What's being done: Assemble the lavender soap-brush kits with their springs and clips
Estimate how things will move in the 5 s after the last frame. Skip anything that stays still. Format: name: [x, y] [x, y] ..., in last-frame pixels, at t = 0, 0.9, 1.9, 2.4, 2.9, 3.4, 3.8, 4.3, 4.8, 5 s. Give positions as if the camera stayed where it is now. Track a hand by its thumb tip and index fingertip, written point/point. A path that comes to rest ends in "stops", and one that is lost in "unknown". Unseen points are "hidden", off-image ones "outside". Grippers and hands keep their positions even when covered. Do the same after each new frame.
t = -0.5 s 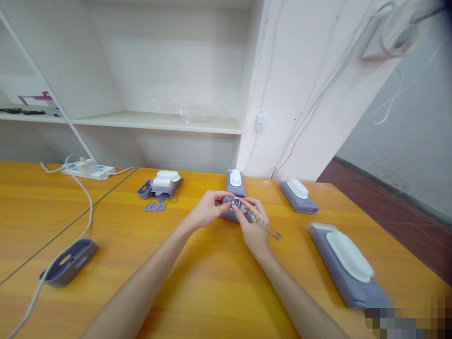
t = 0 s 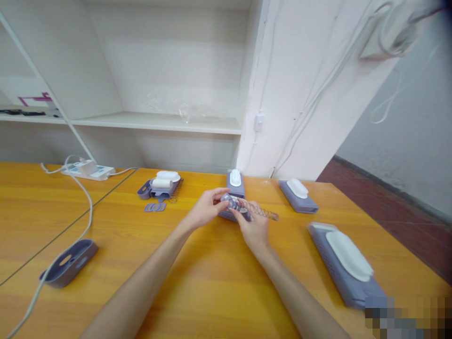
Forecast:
long metal spring: [256, 210] [256, 201] [252, 199] [254, 198] [253, 197] [256, 196] [245, 187] [235, 185] [231, 188] [229, 187]

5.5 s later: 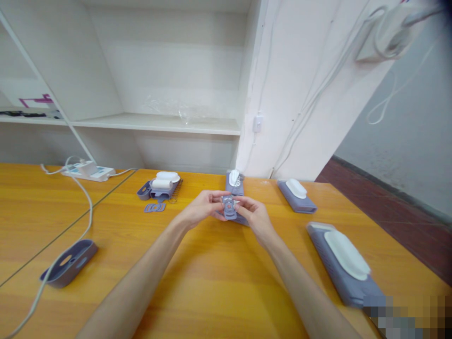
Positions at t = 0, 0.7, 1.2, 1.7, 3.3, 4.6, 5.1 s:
long metal spring: [235, 189] [236, 188] [248, 191] [235, 186] [240, 207] [235, 210] [234, 215]
lavender oval clip plate: [230, 207] [231, 208] [229, 202] [222, 200] [242, 180] [239, 193] [236, 201]
lavender oval end cap: [70, 264] [70, 264] [70, 264] [70, 264] [133, 256] [229, 228] [227, 229]
left hand: [231, 207]/[233, 194] [231, 206]/[233, 195] [230, 203]/[232, 193] [222, 195]/[220, 189] [139, 271]/[151, 258] [234, 240]/[233, 219] [234, 240]/[232, 219]
right hand: [235, 205]/[232, 199] [234, 206]/[231, 201] [229, 207]/[229, 199] [239, 204]/[241, 194] [238, 198]/[235, 196] [230, 215]/[232, 207] [226, 220]/[230, 217]

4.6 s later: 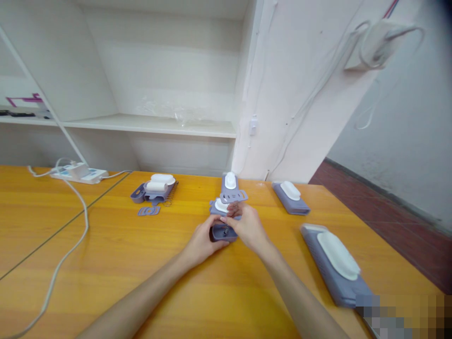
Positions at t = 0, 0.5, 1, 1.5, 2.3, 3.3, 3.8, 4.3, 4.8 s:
lavender soap-brush body with white brush head: [224, 209] [224, 209] [224, 209] [224, 209] [232, 212] [223, 213] [223, 213] [226, 216] [224, 223]
long metal spring: [230, 213] [229, 218] [228, 216] [212, 189] [197, 205] [203, 214] hidden hidden hidden
lavender oval clip plate: [234, 196] [231, 203] [230, 201] [231, 181] [214, 206] hidden hidden hidden hidden
lavender oval end cap: [223, 232] [221, 232] [222, 232] [191, 199] [176, 203] [197, 212] [198, 209] [206, 211] [204, 223]
left hand: [229, 243]/[228, 222] [229, 243]/[227, 222] [229, 244]/[228, 224] [187, 191]/[190, 189] [176, 191]/[178, 197] [202, 200]/[204, 203] [206, 206]/[201, 195] [221, 228]/[207, 198] [219, 239]/[209, 206]
right hand: [225, 218]/[227, 210] [221, 223]/[225, 220] [221, 226]/[224, 217] [236, 210]/[240, 202] [242, 226]/[240, 203] [233, 229]/[232, 203] [233, 228]/[229, 202] [233, 233]/[232, 208] [234, 242]/[230, 214]

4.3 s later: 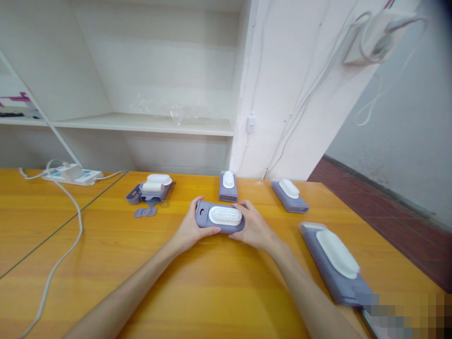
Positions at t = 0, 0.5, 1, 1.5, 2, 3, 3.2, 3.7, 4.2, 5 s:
lavender soap-brush body with white brush head: [223, 218] [221, 225] [201, 255] [150, 288] [115, 288] [50, 287] stops
lavender oval end cap: [202, 214] [201, 225] [181, 276] [148, 334] hidden hidden hidden hidden hidden hidden
lavender soap-brush housing with two slots: [156, 193] [156, 193] [156, 193] [156, 193] [156, 193] [156, 193] [156, 193] [156, 193] [156, 193] [161, 185]
white oval brush head: [160, 178] [160, 178] [160, 178] [160, 178] [160, 178] [163, 179] [163, 179] [200, 193] [211, 200] [210, 198]
white roller insert: [152, 187] [152, 187] [152, 187] [152, 187] [152, 187] hidden hidden hidden [203, 210] [199, 206]
left hand: [218, 229]/[204, 198] [217, 240]/[206, 206] [191, 284]/[195, 232] [174, 277]/[176, 251] unknown
right hand: [231, 233]/[230, 208] [232, 242]/[228, 214] [234, 220]/[232, 210] [231, 218]/[229, 212] [235, 215]/[232, 215] [234, 219]/[231, 218] stops

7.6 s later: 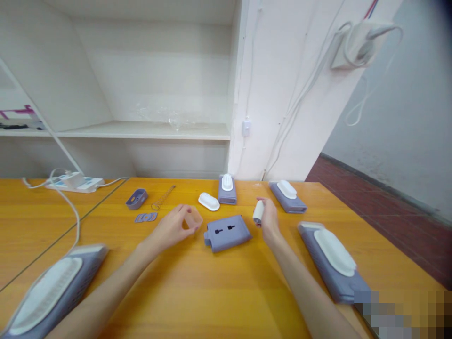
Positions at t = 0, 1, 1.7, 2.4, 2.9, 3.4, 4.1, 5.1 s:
lavender soap-brush housing with two slots: [228, 233] [222, 223] [220, 222] [219, 222] [219, 221] [221, 222] [222, 229] [217, 225]
white roller insert: [258, 213] [240, 217] [237, 220] [237, 220] [235, 218] [237, 218] [237, 227] [237, 221]
clear plastic cap: [194, 219] [187, 214] [187, 214] [187, 214] [187, 214] [187, 214] [187, 214] [241, 221]
left hand: [195, 225]/[195, 211] [229, 236]/[227, 208] [225, 233]/[225, 208] [225, 233]/[225, 208] [223, 231]/[223, 208] [225, 231]/[226, 208] [229, 232]/[224, 214] [237, 240]/[229, 211]
right hand: [262, 200]/[255, 199] [240, 209]/[240, 208] [238, 213]/[236, 211] [238, 213]/[236, 211] [231, 219]/[233, 208] [237, 217]/[234, 202] [257, 208]/[258, 199] [244, 208]/[238, 205]

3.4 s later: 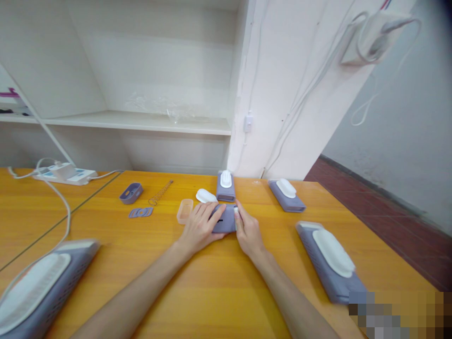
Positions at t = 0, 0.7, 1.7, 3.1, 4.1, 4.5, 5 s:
lavender soap-brush housing with two slots: [220, 219] [220, 227] [215, 223] [219, 224] stops
white oval brush head: [206, 196] [206, 196] [206, 196] [209, 198] [216, 220] stops
white roller insert: [237, 216] [237, 225] [237, 219] [238, 218] hidden hidden hidden
clear plastic cap: [185, 211] [185, 211] [240, 219] [243, 217] hidden hidden hidden
left hand: [224, 229]/[226, 205] [228, 231]/[223, 212] [235, 238]/[228, 209] [205, 202]/[212, 190] [216, 226]/[219, 214] [211, 235]/[205, 218] [212, 234]/[209, 218]
right hand: [236, 215]/[234, 200] [258, 206]/[258, 198] [244, 206]/[238, 203] [242, 211]/[239, 211] [229, 220]/[226, 208] [220, 230]/[225, 208] [227, 223]/[226, 212]

